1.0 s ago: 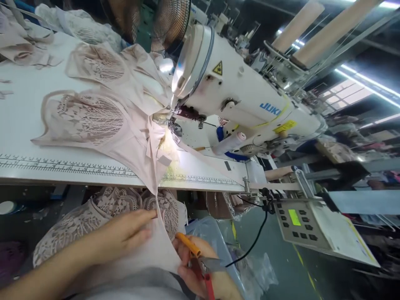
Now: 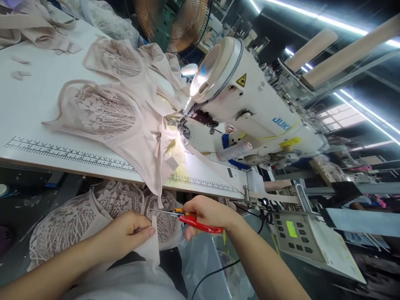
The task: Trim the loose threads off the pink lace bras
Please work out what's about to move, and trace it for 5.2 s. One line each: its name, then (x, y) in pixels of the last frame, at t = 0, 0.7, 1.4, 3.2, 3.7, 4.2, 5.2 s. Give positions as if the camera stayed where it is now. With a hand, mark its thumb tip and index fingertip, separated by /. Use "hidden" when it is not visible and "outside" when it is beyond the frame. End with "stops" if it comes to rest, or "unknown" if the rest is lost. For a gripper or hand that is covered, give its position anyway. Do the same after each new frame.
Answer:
red and orange handled scissors: (186, 217) (192, 232) (200, 222) (187, 241) (188, 240) (190, 230) hidden
pink lace bra: (100, 246) (145, 227) (144, 223) (143, 223) (138, 223) (143, 219) (148, 224)
left hand: (157, 231)/(139, 244) (165, 223)/(178, 205) (165, 214)/(171, 187) (156, 241)/(172, 229) (178, 228)/(168, 237) (179, 225)/(171, 232) (190, 229)/(175, 237)
right hand: (181, 243)/(197, 222) (179, 236)/(183, 231) (188, 232)/(189, 228) (176, 241)/(186, 241) (172, 247)/(176, 233) (178, 237)/(182, 226) unknown

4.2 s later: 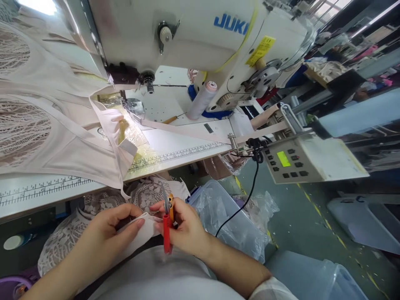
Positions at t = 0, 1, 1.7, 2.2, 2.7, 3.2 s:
red and orange handled scissors: (168, 217) hidden (187, 229) (188, 229) (189, 227) (171, 228)
left hand: (147, 221)/(145, 230) (161, 219)/(151, 232) (159, 216)/(149, 225) stops

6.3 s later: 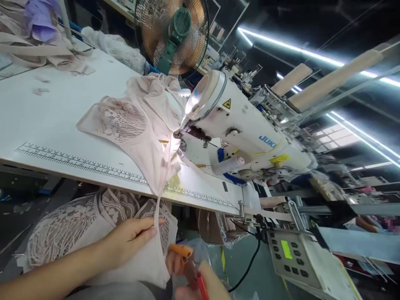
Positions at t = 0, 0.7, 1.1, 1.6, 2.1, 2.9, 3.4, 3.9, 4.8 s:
red and orange handled scissors: (195, 267) (174, 226) (181, 237) (178, 245) (169, 230) (184, 255) (191, 252) (216, 252) (194, 247)
pink lace bra: (103, 243) (90, 242) (110, 233) (132, 233) (131, 245) (127, 238) (146, 245) (149, 232) (138, 229)
left hand: (159, 229)/(167, 230) (143, 236)/(124, 244) (152, 243)/(178, 250) (160, 237)/(162, 238) (164, 265)/(164, 287) (157, 233)/(157, 230) (162, 223)/(159, 221) (185, 223)/(177, 220) (160, 223)/(153, 223)
right hand: (173, 296)/(173, 273) (168, 259)/(186, 232) (163, 260)/(166, 250) (166, 253)/(178, 244) (169, 246)/(172, 235) (168, 256)/(177, 251) (175, 255)/(181, 251) (199, 244)/(203, 245) (179, 239)/(185, 244)

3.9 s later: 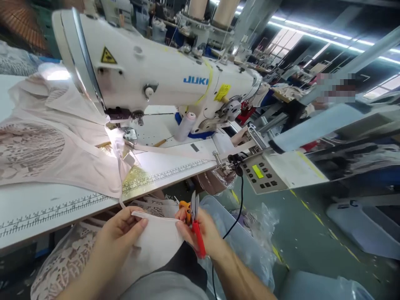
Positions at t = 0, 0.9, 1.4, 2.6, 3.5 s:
red and orange handled scissors: (194, 222) (175, 230) (163, 251) (183, 240) (184, 231)
pink lace bra: (116, 254) (104, 261) (92, 277) (92, 268) (93, 268)
left hand: (150, 219)/(146, 219) (125, 237)/(122, 239) (141, 247)/(142, 265) (150, 236)/(144, 252) (144, 236)/(146, 251)
right hand: (176, 226)/(181, 224) (156, 235)/(167, 233) (144, 261)/(161, 250) (177, 274)/(195, 243) (167, 253)/(186, 233)

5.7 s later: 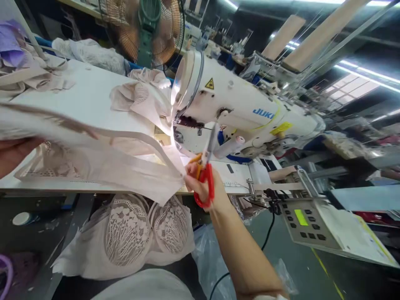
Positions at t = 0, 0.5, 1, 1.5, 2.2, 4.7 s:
red and orange handled scissors: (205, 169) (198, 281) (202, 261) (191, 222) (191, 224) (201, 238)
pink lace bra: (97, 158) (128, 252) (121, 242) (108, 243) (142, 230) (163, 222)
right hand: (181, 175)/(190, 175) outside/(195, 292) (188, 296)/(186, 266) (185, 252)/(198, 226) (174, 245)/(177, 236) (194, 240)/(203, 237)

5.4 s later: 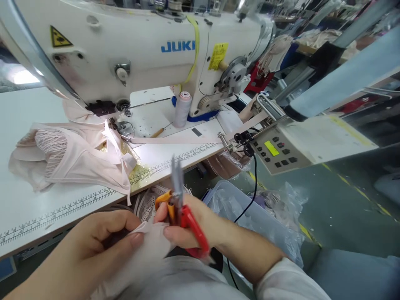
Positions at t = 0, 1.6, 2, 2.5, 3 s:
red and orange handled scissors: (179, 210) (180, 199) (180, 200) (179, 201) (172, 217)
pink lace bra: (128, 254) (115, 267) (114, 268) (116, 263) (117, 253)
right hand: (166, 238)/(166, 227) (165, 206)/(173, 203) (165, 207)/(170, 204) (164, 209)/(168, 205) (156, 224)/(168, 215)

